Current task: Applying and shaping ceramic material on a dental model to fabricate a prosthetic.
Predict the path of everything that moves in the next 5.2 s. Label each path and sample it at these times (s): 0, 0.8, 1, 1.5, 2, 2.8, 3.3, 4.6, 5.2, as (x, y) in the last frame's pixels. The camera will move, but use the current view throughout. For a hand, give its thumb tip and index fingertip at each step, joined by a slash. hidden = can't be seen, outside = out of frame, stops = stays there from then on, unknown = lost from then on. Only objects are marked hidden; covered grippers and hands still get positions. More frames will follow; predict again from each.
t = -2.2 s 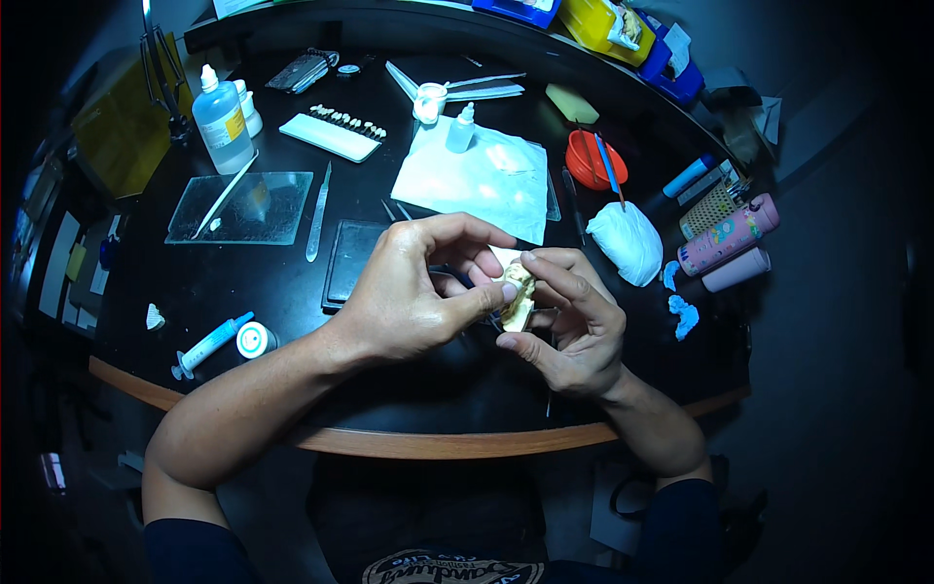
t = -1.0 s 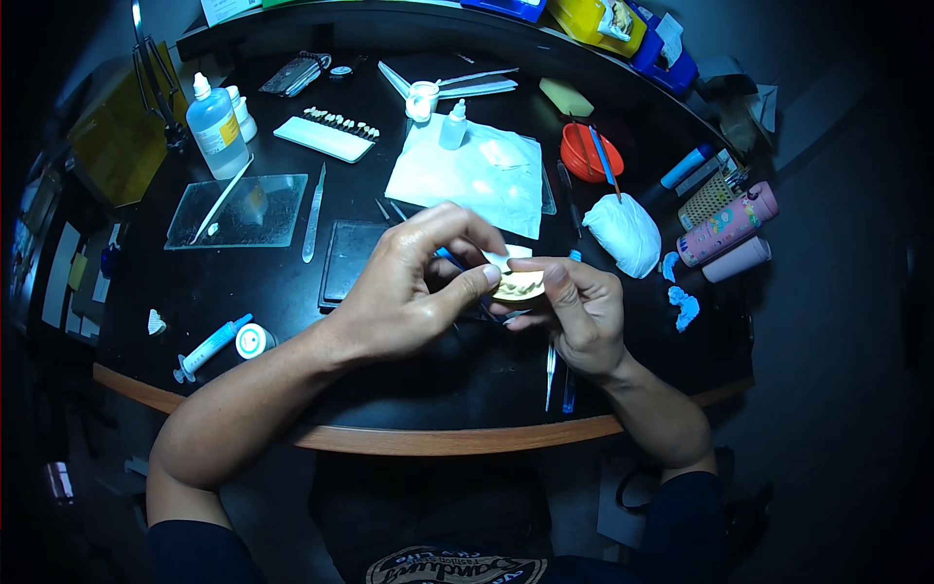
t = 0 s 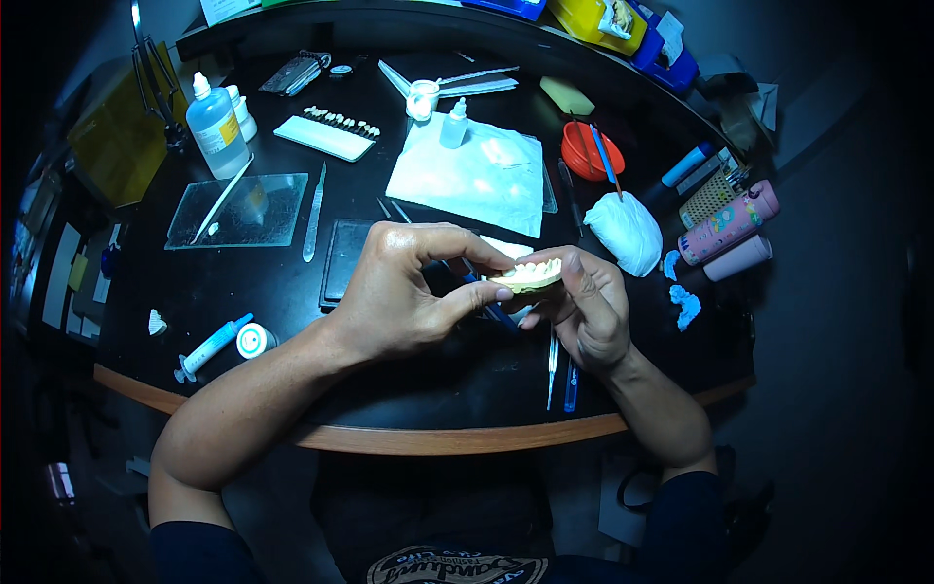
yellow plaster dental model: (527, 277) (528, 284) (530, 284) (534, 285) (576, 235) (573, 239) (547, 263) (538, 281) (560, 441)
left hand: (499, 290)/(507, 264) (504, 302)/(501, 282) (506, 305)/(502, 286) (502, 294)/(504, 284) (494, 294)/(504, 287) (486, 354)/(504, 349) (491, 309)/(497, 299) (526, 309)/(527, 258) (525, 446)/(554, 416)
right hand: (579, 245)/(520, 259) (565, 256)/(513, 265) (567, 257)/(514, 266) (553, 271)/(514, 260) (616, 223)/(582, 213) (611, 222)/(578, 220) (575, 244)/(544, 242) (578, 274)/(544, 224) (423, 194)/(389, 188)

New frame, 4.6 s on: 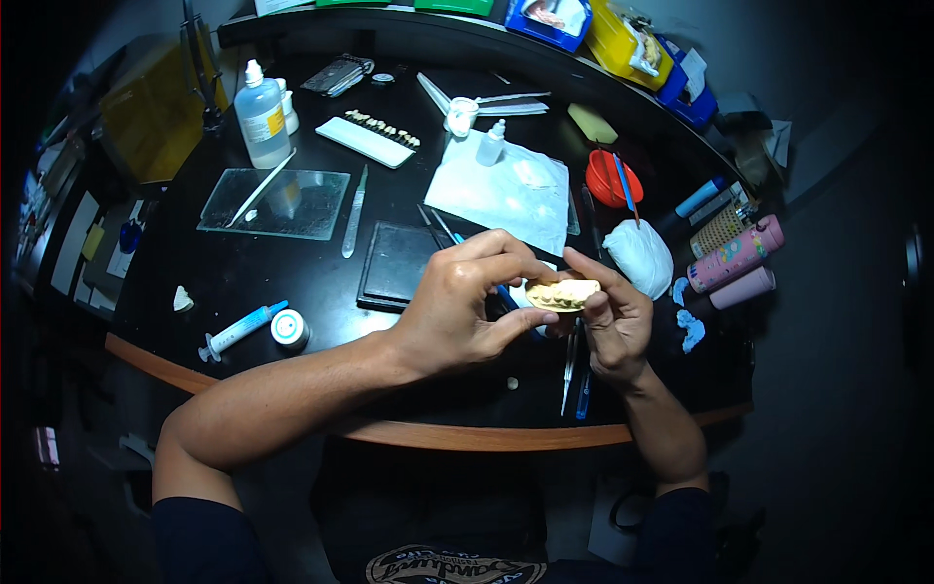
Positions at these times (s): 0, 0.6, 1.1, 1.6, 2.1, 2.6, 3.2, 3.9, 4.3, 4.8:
yellow plaster dental model: (562, 295) (573, 441) (566, 433) (569, 427) (580, 375) (569, 329) (550, 288) (543, 285) (535, 264) (397, 538)
metal scalpel: (355, 212) (355, 212) (371, 219) (381, 212) (437, 103) (682, 277) (618, 333) (609, 349) (648, 338) (497, 531)
left hand: (549, 319)/(554, 273) (541, 444)/(568, 419) (536, 444)/(564, 416) (541, 437)/(562, 410) (558, 386)/(583, 359) (553, 345)/(569, 303) (544, 308)/(548, 268) (536, 301)/(546, 263) (520, 281)/(534, 221) (388, 543)/(378, 506)
right hand: (598, 291)/(569, 244) (468, 206)/(440, 197) (390, 190)/(375, 196) (392, 200)/(381, 196) (463, 119)/(452, 97) (701, 259)/(674, 232) (576, 319)/(594, 298) (567, 314)/(579, 302) (613, 282)/(630, 272) (459, 525)/(464, 523)

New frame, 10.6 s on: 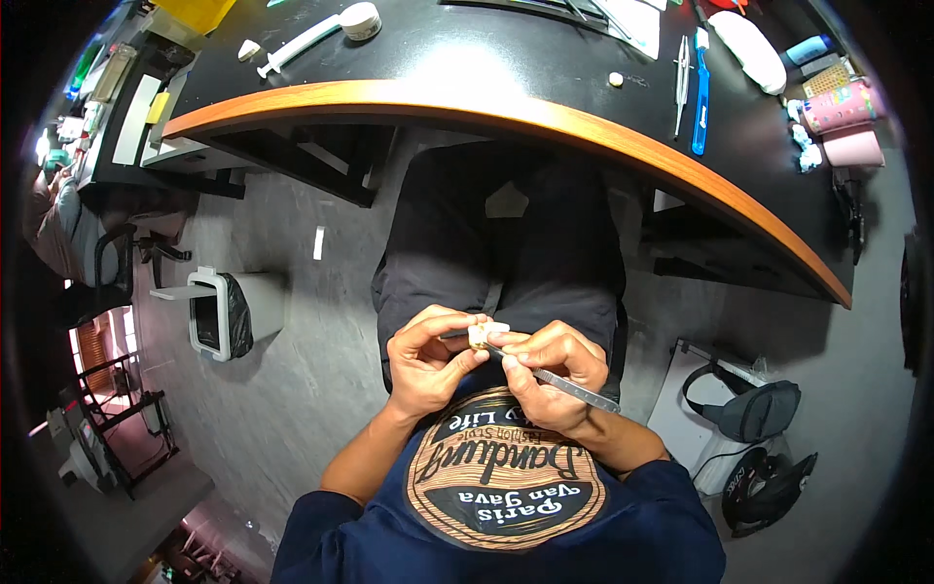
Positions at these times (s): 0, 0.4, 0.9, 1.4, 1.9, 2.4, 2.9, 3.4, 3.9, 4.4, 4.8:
yellow plaster dental model: (483, 336) (481, 337) (480, 336) (479, 338) (480, 338) (481, 344) (483, 348) (478, 341) (455, 312) (431, 308) (393, 313)
metal scalpel: (555, 380) (552, 379) (550, 382) (551, 380) (550, 376) (553, 381) (555, 381) (551, 370) (698, 317) (752, 103) hidden
blue toothbrush: (702, 91) (702, 91) (702, 91) (702, 91) (702, 91) (702, 91) (702, 91) (702, 91) (702, 91) (732, 82) (707, 112)
left hand: (484, 348)/(476, 313) (483, 348)/(471, 309) (483, 348)/(472, 307) (480, 348)/(473, 306) (480, 345)/(475, 304) (480, 348)/(479, 308) (478, 350)/(483, 314) (475, 343)/(478, 304) (442, 310)/(454, 278) (414, 307)/(429, 274) (374, 303)/(396, 281)
right hand: (504, 352)/(523, 356) (504, 351)/(522, 354) (504, 353)/(523, 356) (502, 353)/(518, 355) (500, 350)/(514, 349) (502, 356)/(515, 355) (509, 354)/(521, 357) (500, 348)/(513, 348) (713, 259)/(670, 248) (730, 98)/(740, 92) (742, 185)/(723, 195)

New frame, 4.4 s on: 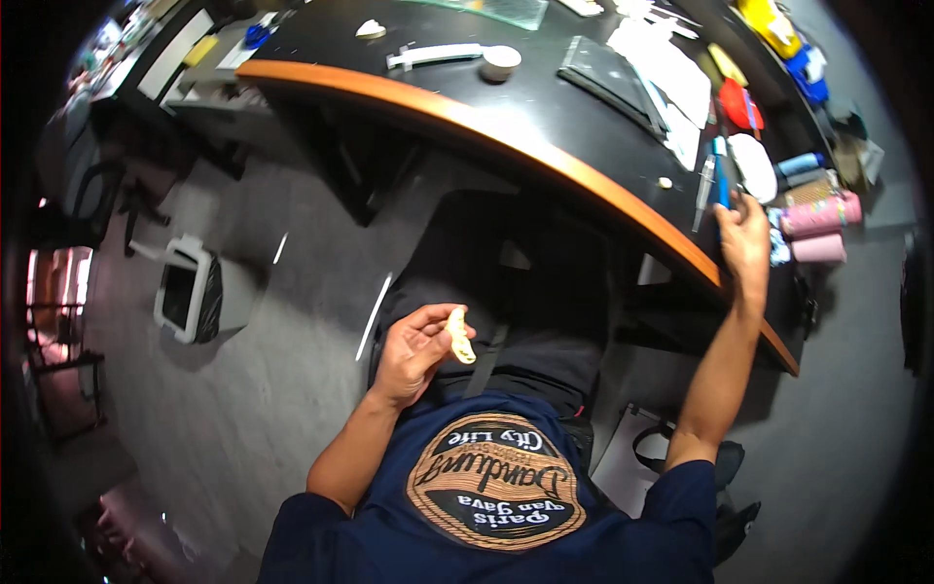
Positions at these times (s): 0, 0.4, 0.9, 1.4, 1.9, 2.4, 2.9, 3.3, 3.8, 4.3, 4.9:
yellow plaster dental model: (460, 334) (415, 334) (376, 333) (402, 338) (425, 299) (469, 323) (480, 340) (485, 333) (492, 352) (504, 362) (508, 370)
metal scalpel: (736, 204) hidden hidden hidden (737, 263) (746, 338) (725, 503) (739, 462) (624, 372) (582, 378) (586, 387)
blue toothbrush: (724, 187) (712, 215) (425, 322) (439, 332) (723, 238) (734, 238) stops
left hand: (447, 330)/(460, 303) (402, 321)/(419, 305) (350, 319)/(378, 307) (380, 322)/(406, 314) (405, 286)/(429, 279) (458, 309)/(474, 304) (473, 325)/(486, 319) (480, 320)/(493, 310) (478, 337)/(500, 315) (487, 345)/(509, 332) (494, 354)/(512, 337)
right hand: (720, 199)/(727, 194) (726, 267)/(710, 273) (460, 335)/(454, 325) (472, 346)/(466, 340) (737, 255)/(739, 273) (691, 413)/(690, 410) outside outside (700, 398)/(608, 340) (552, 365)/(560, 350) (547, 371)/(562, 366)

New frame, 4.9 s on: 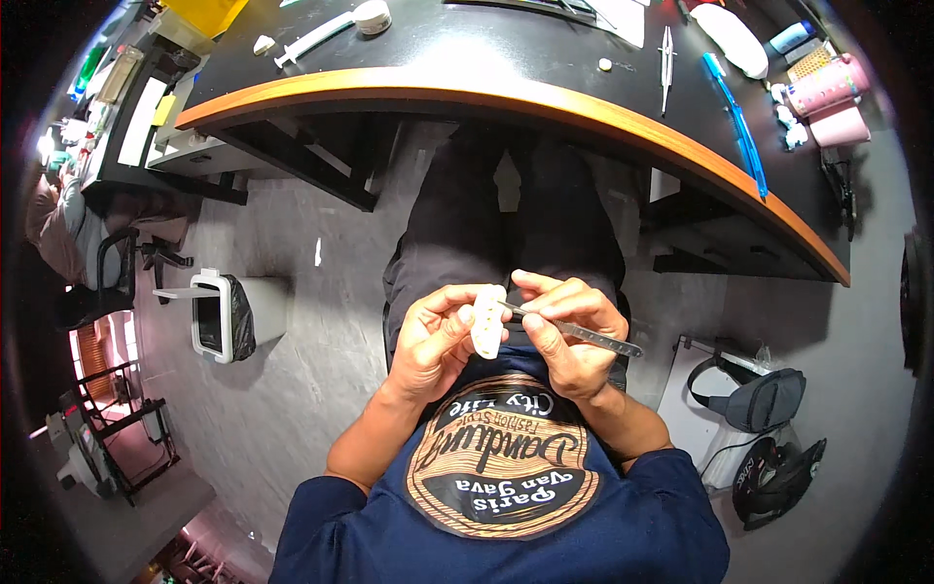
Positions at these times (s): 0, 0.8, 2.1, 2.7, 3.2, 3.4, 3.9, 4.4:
metal scalpel: (575, 330) (567, 340) (570, 351) (573, 353) (576, 354) (570, 356) stops
left hand: (464, 305)/(488, 284) (467, 311)/(494, 291) (469, 310)/(493, 294) (472, 313)/(497, 297) (475, 316)/(502, 296) (471, 315)/(495, 294) (484, 327)/(490, 298) (485, 328)/(489, 299)
right hand: (525, 316)/(539, 308) (520, 320)/(536, 320) (517, 327)/(533, 330) (521, 326)/(539, 328) (527, 324)/(545, 325) (519, 330)/(535, 332) (523, 334)/(541, 336) (518, 334)/(539, 340)

